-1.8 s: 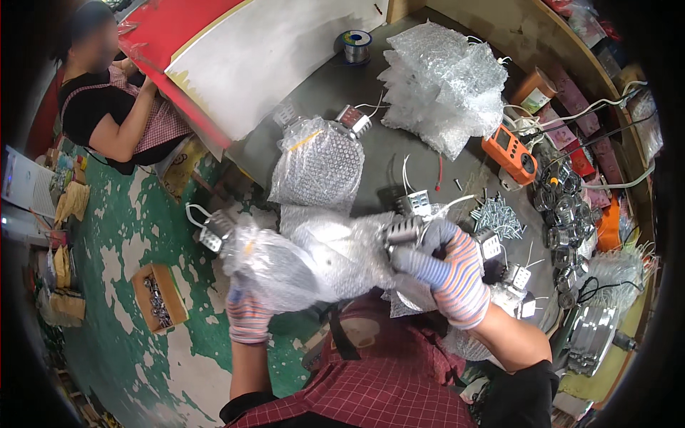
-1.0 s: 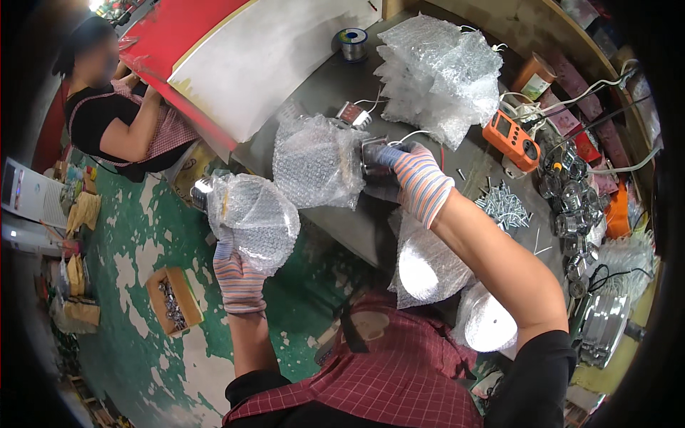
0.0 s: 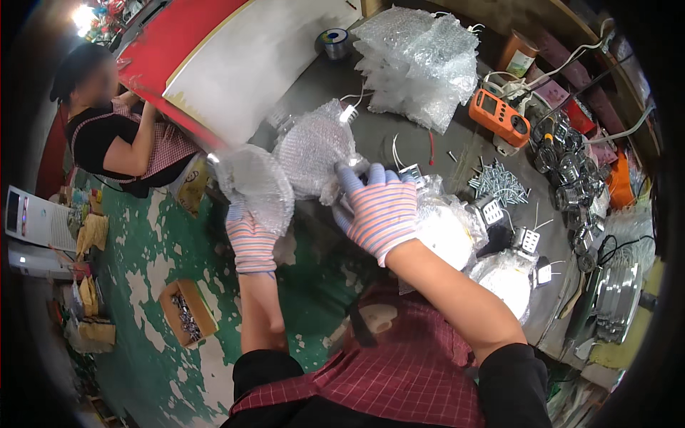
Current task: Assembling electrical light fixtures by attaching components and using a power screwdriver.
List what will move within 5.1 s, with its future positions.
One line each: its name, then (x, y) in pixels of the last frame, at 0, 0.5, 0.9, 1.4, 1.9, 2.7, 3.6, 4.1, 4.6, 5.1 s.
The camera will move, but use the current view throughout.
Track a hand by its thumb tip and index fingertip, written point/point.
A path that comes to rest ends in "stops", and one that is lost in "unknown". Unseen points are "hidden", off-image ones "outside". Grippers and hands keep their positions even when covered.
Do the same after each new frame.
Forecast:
bubble-wrapped light fixture: (255, 187) (261, 182) (305, 145) (311, 140) (305, 148) (315, 149) (315, 149) hidden hidden hidden
bubble-wrapped light fixture: (318, 158) (321, 153) (347, 189) (347, 189) (347, 189) (347, 189) (347, 189) hidden hidden hidden
stack of bubble-wrapped light fixtures: (441, 233) (441, 233) (441, 233) (441, 233) (441, 233) (441, 233) (435, 241) (297, 147) (312, 133) (316, 138)
left hand: (235, 187)/(248, 173) (240, 177)/(259, 168) (279, 154)/(285, 141) (280, 181)/(293, 173) (263, 173)/(244, 159) (270, 199)/(258, 192) (425, 257)/(422, 223) (286, 171)/(294, 139) (273, 153)/(275, 134) (300, 168)/(274, 138)
right hand: (342, 210)/(345, 165) (342, 212)/(347, 162) (383, 193)/(393, 157) (350, 148)/(366, 116) (333, 130)/(340, 109) (414, 129)/(410, 122) (477, 235)/(454, 197) (383, 121)/(334, 88) (371, 108)/(337, 82) (372, 114)/(332, 88)

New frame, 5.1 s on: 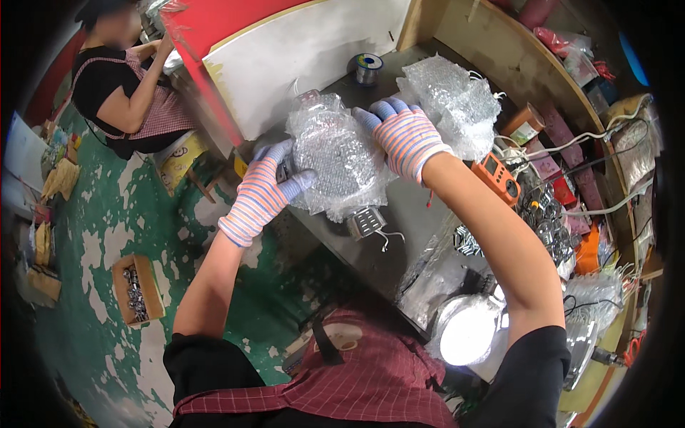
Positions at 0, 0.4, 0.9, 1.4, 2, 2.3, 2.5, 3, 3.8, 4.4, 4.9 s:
stack of bubble-wrapped light fixtures: (469, 330) (469, 330) (469, 330) (486, 328) (462, 325) (467, 340) (468, 331) (348, 165) (338, 159) (350, 153) (364, 166)
left hand: (310, 180)/(289, 143) (308, 179)/(282, 133) (341, 203)/(331, 161) (446, 327)/(453, 312) (452, 317)/(447, 282) (476, 334)/(459, 312) (463, 327)/(463, 302) (319, 155)/(317, 137) (308, 154)/(281, 157) (351, 209)/(341, 165) (454, 339)/(467, 328)
right hand: (388, 147)/(359, 112) (412, 164)/(395, 121) (482, 296)/(491, 273) (503, 351)/(518, 335) (447, 360)/(463, 340) (455, 364)/(466, 339) (464, 356)/(484, 324) (390, 165)/(392, 139) (378, 154)/(385, 137) (418, 201)/(423, 171) (477, 338)/(481, 331)

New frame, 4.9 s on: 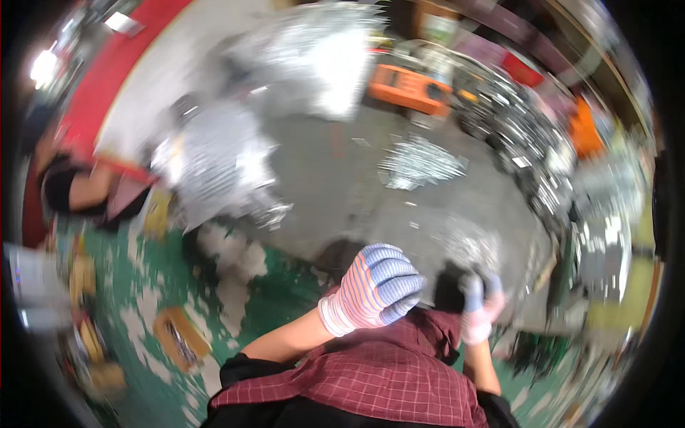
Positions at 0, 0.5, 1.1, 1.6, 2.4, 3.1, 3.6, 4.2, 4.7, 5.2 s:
bubble-wrapped light fixture with white wires: hidden (552, 149) (552, 149) (565, 170) (529, 276) (509, 255) (476, 243) (468, 244) (451, 238) (364, 249)
left hand: (411, 296)/(417, 280) (313, 352)/(300, 365) (479, 325)/(473, 302) (418, 283)/(425, 275) (395, 224)/(393, 199) (450, 300)/(460, 283) (477, 257)/(469, 196) (478, 282)/(485, 213) (473, 291)/(468, 209) (394, 268)/(407, 232)
right hand: (463, 277)/(467, 266) (496, 286)/(505, 275) (565, 169)/(569, 152) (573, 173)/(576, 164) (546, 284)/(560, 259) (506, 266)/(531, 237) (503, 265)/(527, 222) (490, 266)/(506, 251) (465, 265)/(464, 252) (413, 334)/(406, 322)

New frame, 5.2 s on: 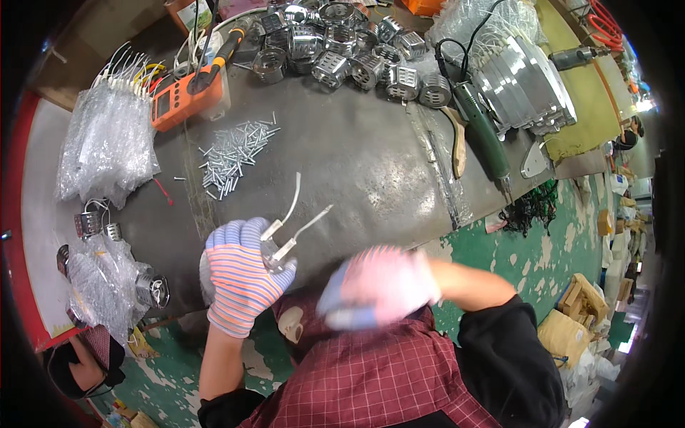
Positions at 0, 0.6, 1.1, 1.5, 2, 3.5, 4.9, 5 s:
bubble-wrapped light fixture with white wires: (248, 262) (229, 275) (234, 272) (232, 274) (226, 275) (213, 278) (219, 270) (218, 272)
slotted chrome socket housing: (331, 70) (342, 111) (353, 186) (342, 215) (344, 218) (295, 236) (286, 247) (286, 248)
left hand: (285, 261)/(265, 224) (306, 238)/(303, 224) (323, 225)/(320, 219) (329, 231)/(320, 225) (309, 241)/(303, 229) (293, 271)/(264, 232) (298, 267)/(282, 222) (297, 267)/(281, 223)
right hand: (336, 321)/(330, 307) (339, 135)/(356, 100) (366, 212)/(369, 171) (352, 249)/(360, 195) (360, 234)/(332, 197) (318, 252)/(284, 211) (301, 249)/(304, 228) (318, 228)/(323, 220)

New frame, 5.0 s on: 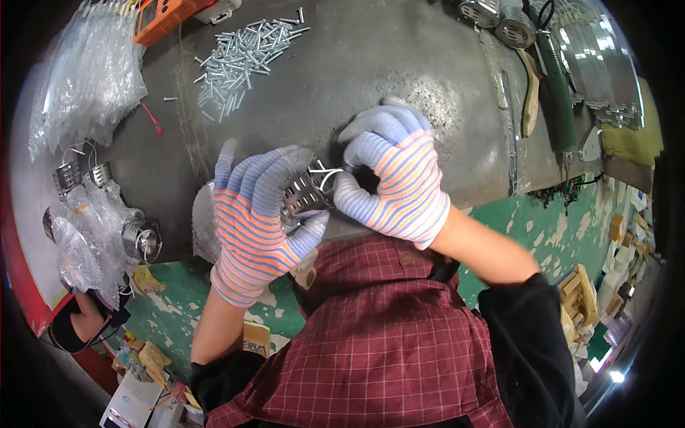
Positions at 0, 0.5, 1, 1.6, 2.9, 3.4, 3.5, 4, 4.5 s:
bubble-wrapped light fixture with white wires: (212, 223) (241, 242) (291, 230) (368, 143) (381, 149) (378, 150) (379, 151) (368, 170) (374, 127)
slotted chrome socket housing: (305, 194) (301, 191) (228, 172) (294, 191) (300, 177) (298, 178) (296, 179) (298, 183) (302, 205)
small silver screw: hidden hidden hidden hidden hidden (321, 20) (326, 24) (317, 118) hidden
left hand: (316, 214)/(300, 158) (284, 221)/(298, 127) (263, 195)/(221, 153) (294, 209)/(273, 154) (338, 222)/(335, 159) (336, 219)/(333, 159) (335, 220)/(330, 162) (335, 220)/(331, 162) (335, 221)/(308, 161)
right hand: (350, 168)/(360, 159) (337, 233)/(344, 180) (346, 261)/(357, 190) (406, 118)/(407, 78) (305, 24)/(294, 13) (347, 29)/(339, 14) (343, 20)/(331, 6) (327, 138)/(326, 118) (347, 202)/(336, 175)

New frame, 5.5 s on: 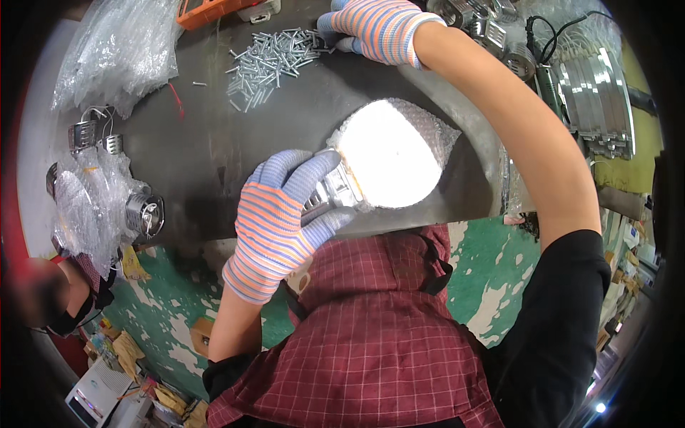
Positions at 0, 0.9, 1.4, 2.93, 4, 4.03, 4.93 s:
bubble-wrapped light fixture with white wires: (387, 155) (382, 127) (389, 133) (376, 152) (374, 152) (374, 152) (378, 156)
green power screwdriver: (549, 91) (549, 91) (549, 91) (470, 154) (455, 147) (455, 147) (459, 135)
left hand: (345, 218)/(331, 158) (341, 222)/(307, 158) (349, 218)/(324, 154) (332, 211)/(322, 160) (343, 219)/(309, 157) (343, 219)/(308, 158) (342, 218)/(310, 164)
right hand: (347, 47)/(330, 33) (348, 184)/(338, 158) (344, 195)/(339, 173) (531, 125)/(506, 115) (507, 113)/(483, 100) (506, 114)/(481, 99) (506, 103)/(492, 93)

